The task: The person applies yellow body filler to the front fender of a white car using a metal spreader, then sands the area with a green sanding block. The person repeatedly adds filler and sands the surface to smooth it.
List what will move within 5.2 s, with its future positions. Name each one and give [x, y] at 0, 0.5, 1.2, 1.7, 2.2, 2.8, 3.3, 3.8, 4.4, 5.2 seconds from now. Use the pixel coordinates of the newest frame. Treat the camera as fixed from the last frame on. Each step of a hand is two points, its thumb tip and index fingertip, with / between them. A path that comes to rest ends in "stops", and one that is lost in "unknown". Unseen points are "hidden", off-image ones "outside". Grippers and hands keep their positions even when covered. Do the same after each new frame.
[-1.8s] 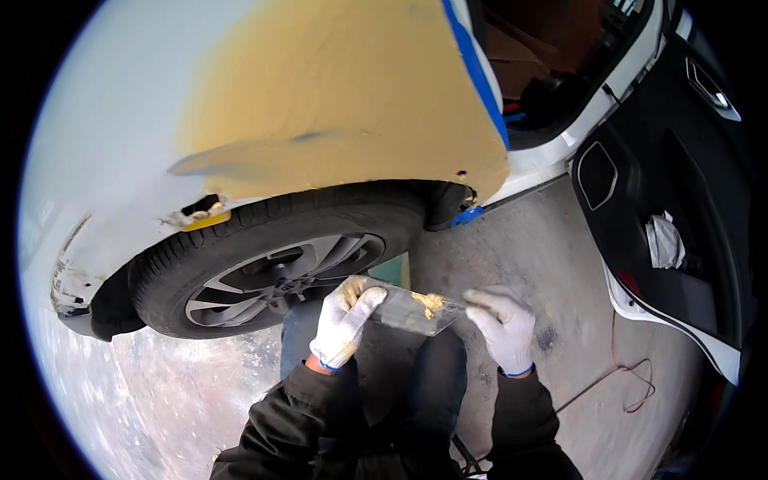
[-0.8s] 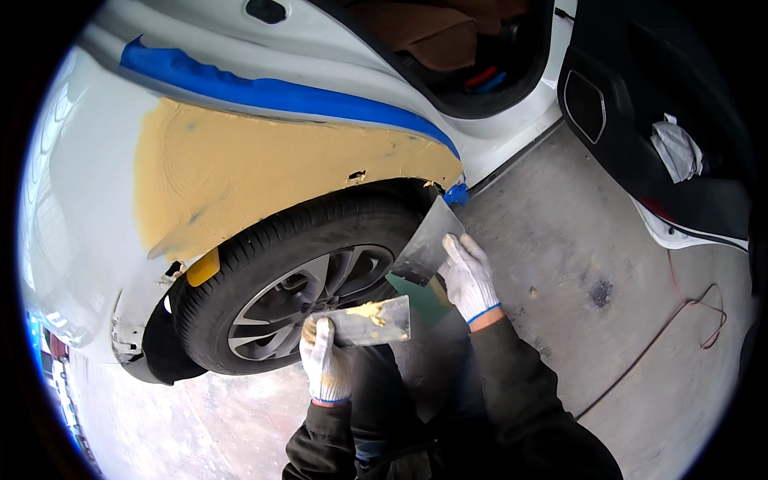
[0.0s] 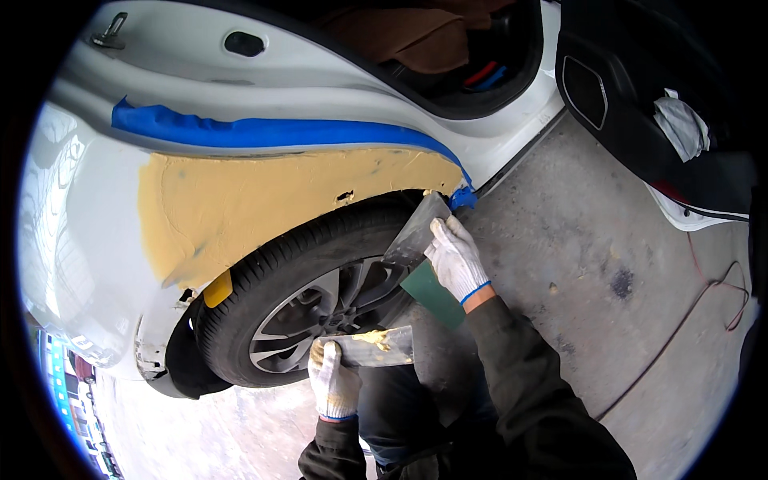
metal plate with yellow filler: [370, 348] [377, 339] [377, 341] [354, 340] [360, 360] [365, 366] [350, 367] [338, 361] [390, 300] [399, 343]
dark metal spreader: [416, 232] [422, 318] [472, 272] [463, 291] [459, 231] [431, 205] [413, 209] [477, 254] [487, 294] [497, 235]
left hand: [330, 345]/[338, 341] [337, 331]/[342, 330] [334, 333]/[346, 330] [328, 329]/[324, 322] [333, 346]/[334, 352] [337, 345]/[337, 344] [313, 347]/[321, 355] [310, 347]/[306, 346] [354, 287]/[358, 294] [366, 329]/[370, 336]
right hand: [431, 222]/[428, 218] [443, 318]/[429, 312] [489, 263]/[482, 262] [467, 284]/[459, 280] [457, 242]/[470, 219] [425, 222]/[444, 189] [414, 229]/[427, 191] [467, 262]/[467, 245] [493, 308]/[478, 295] [497, 212]/[483, 219]

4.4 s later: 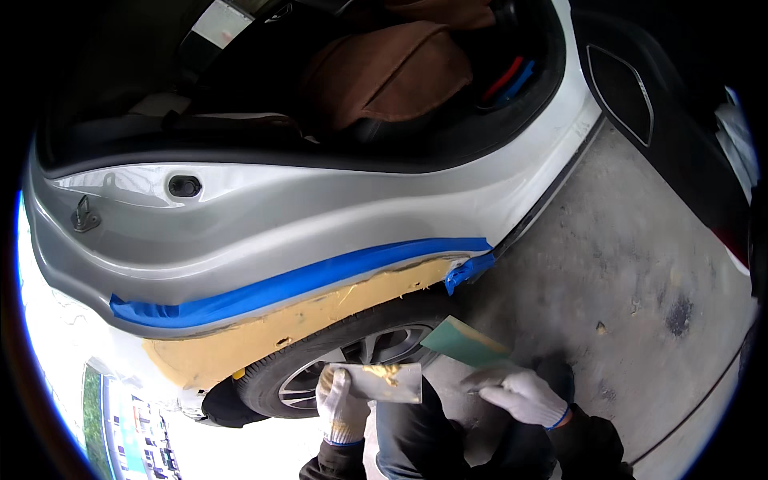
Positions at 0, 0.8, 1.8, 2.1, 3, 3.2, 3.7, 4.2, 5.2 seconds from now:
metal plate with yellow filler: [380, 383] [403, 407] [409, 422] [411, 423] [408, 423] [405, 424] [390, 428] [366, 423] [378, 434]
dark metal spreader: [482, 382] [503, 315] [476, 322] [470, 327] [440, 345] [437, 346] [471, 354] [465, 383] [412, 355]
left hand: [342, 374]/[353, 374] [373, 394]/[377, 399] [373, 411]/[384, 409] [378, 412]/[390, 418] [375, 411]/[390, 417] [374, 413]/[389, 417] [354, 416]/[372, 414] [327, 412]/[337, 406] [342, 418]/[353, 412]
right hand: [486, 397]/[472, 382] [506, 286]/[493, 291] [476, 290]/[464, 298] [468, 294]/[458, 304] [439, 313]/[438, 320] [440, 311]/[435, 321] [474, 331]/[470, 329] [474, 376]/[469, 375] [423, 317]/[417, 329]

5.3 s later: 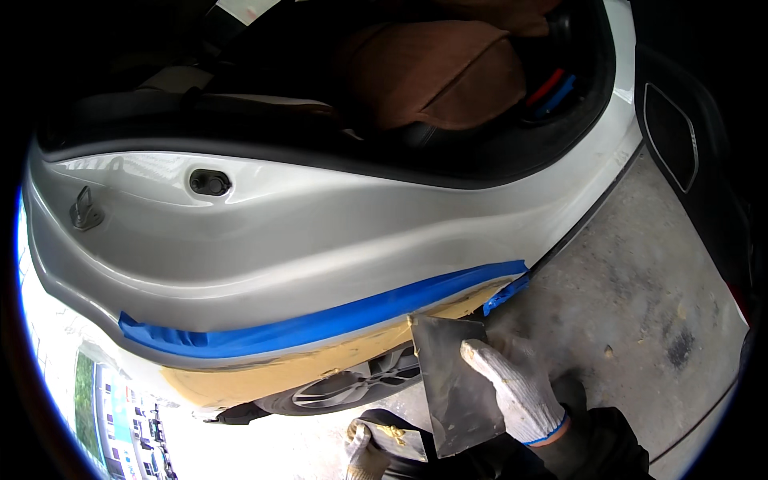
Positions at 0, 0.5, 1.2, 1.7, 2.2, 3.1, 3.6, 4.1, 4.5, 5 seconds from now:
metal plate with yellow filler: [395, 442] [373, 450] [435, 394] [468, 380] [493, 391] [397, 444] outside outside [387, 461] [455, 390]
dark metal spreader: [456, 383] [440, 409] [535, 383] [518, 372] [518, 375] [458, 445] [439, 473] outside [509, 430] [560, 362]
left hand: [361, 426]/[372, 417] [341, 436]/[348, 425] [391, 393]/[402, 390] [448, 388]/[440, 381] [477, 410]/[471, 395] [356, 445]/[357, 434] [333, 476]/[343, 468] [300, 479]/[314, 471] [344, 457]/[358, 439] [417, 404]/[420, 391]
right hand: [471, 347]/[462, 357] [453, 416]/[448, 399] [544, 374]/[540, 370] [525, 359]/[526, 355] [528, 368]/[525, 352] [478, 437]/[471, 433] [458, 460]/[446, 456] outside/[411, 475] [525, 420]/[515, 413] [571, 370]/[568, 369]

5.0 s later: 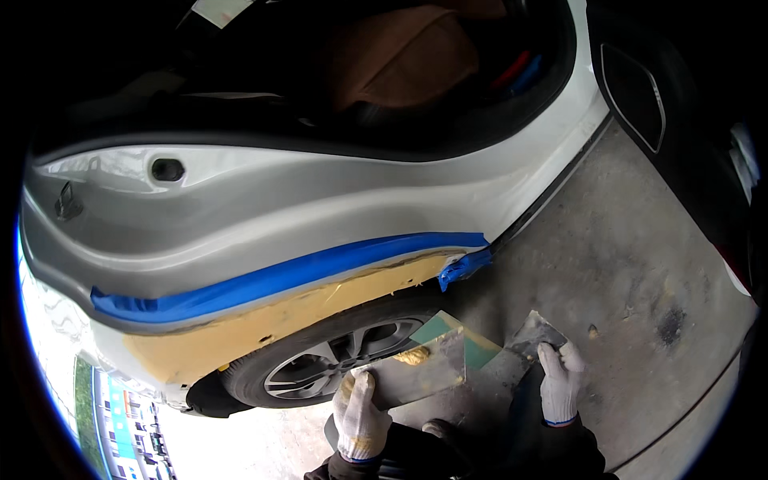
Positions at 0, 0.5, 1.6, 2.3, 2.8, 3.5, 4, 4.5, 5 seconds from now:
metal plate with yellow filler: [414, 371] [436, 345] [385, 378] [448, 363] [450, 376] [480, 375] [435, 438] [477, 445] [443, 461]
dark metal spreader: [532, 340] [524, 323] [480, 288] [490, 344] [503, 373] [512, 363] [497, 362] hidden hidden
left hand: [376, 385]/[376, 372] [399, 366]/[404, 349] [349, 383]/[353, 375] [414, 350]/[420, 350] [439, 382]/[446, 366] [457, 371]/[463, 367] [386, 451]/[400, 437] [428, 443]/[438, 429] [389, 469]/[399, 460]
right hand: [544, 348]/[541, 346] [515, 349]/[514, 338] [459, 320]/[473, 298] [508, 352]/[494, 343] [516, 361]/[513, 354] [532, 366]/[519, 357] [520, 358]/[497, 353] [439, 417]/[430, 434] [463, 418]/[458, 419]

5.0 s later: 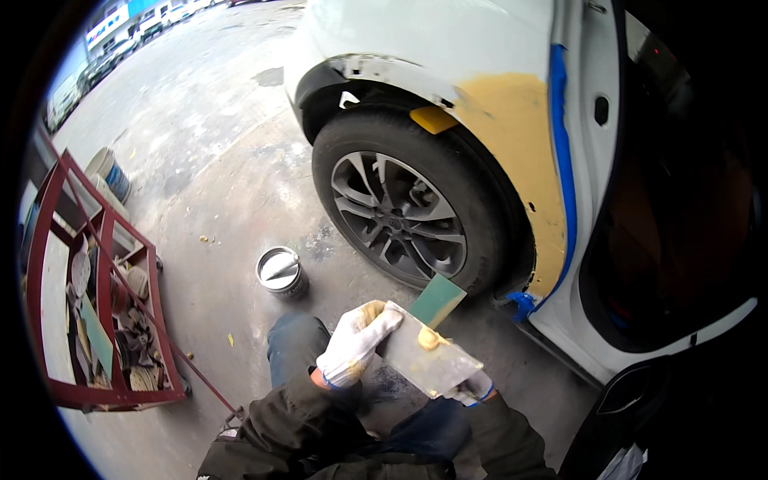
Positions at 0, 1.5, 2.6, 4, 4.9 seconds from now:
metal plate with yellow filler: [422, 354] [379, 352] [432, 338] [449, 345] [446, 352]
dark metal spreader: hidden [395, 356] [419, 294] [440, 299] [442, 311]
yellow plastic spreader: [433, 120] [445, 369] [510, 383] [520, 368] [502, 342]
left hand: [387, 313]/[389, 315] [373, 333]/[390, 334] [410, 316]/[412, 318] [431, 321]/[430, 325] [436, 336]/[434, 335]
right hand: [433, 347]/[416, 343] [461, 344]/[445, 333] [516, 383]/[514, 375] [521, 371]/[518, 365] [497, 349]/[501, 344]

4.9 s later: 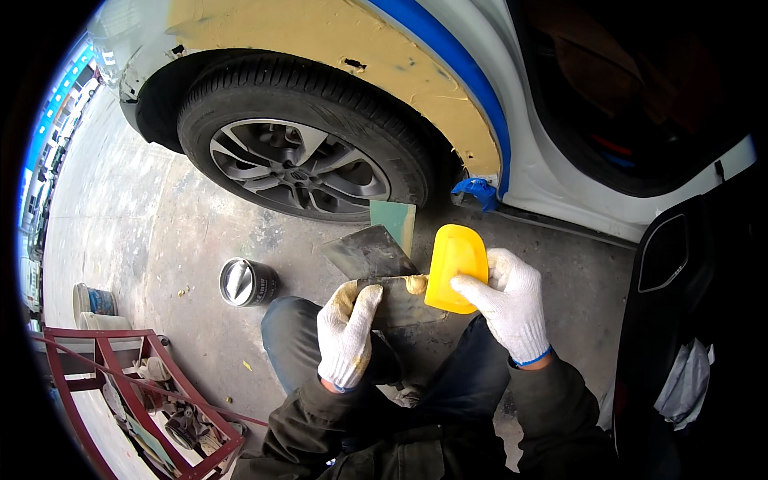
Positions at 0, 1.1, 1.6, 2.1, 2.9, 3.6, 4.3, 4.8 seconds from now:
metal plate with yellow filler: [400, 302] [348, 310] [351, 308] [350, 308] [352, 310] [350, 309] [383, 301] [398, 308]
dark metal spreader: [370, 256] [304, 275] [307, 273] [306, 274] [307, 276] [306, 275] [336, 265] [365, 269]
yellow plastic spreader: [457, 269] [524, 178] [512, 168] [518, 165] [512, 165] [518, 170] [510, 223] [456, 276]
left hand: [374, 291]/[378, 288] [310, 306]/[316, 308] [313, 304]/[317, 305] [313, 307]/[314, 305] [313, 306]/[316, 302] [311, 307]/[314, 301] [342, 297]/[344, 294] [378, 303]/[377, 300]
right hand: [457, 278]/[467, 264] [532, 187]/[525, 167] [521, 178]/[516, 154] [524, 175]/[521, 153] [522, 176]/[518, 154] [524, 178]/[520, 157] [518, 237]/[514, 218] [461, 294]/[467, 276]

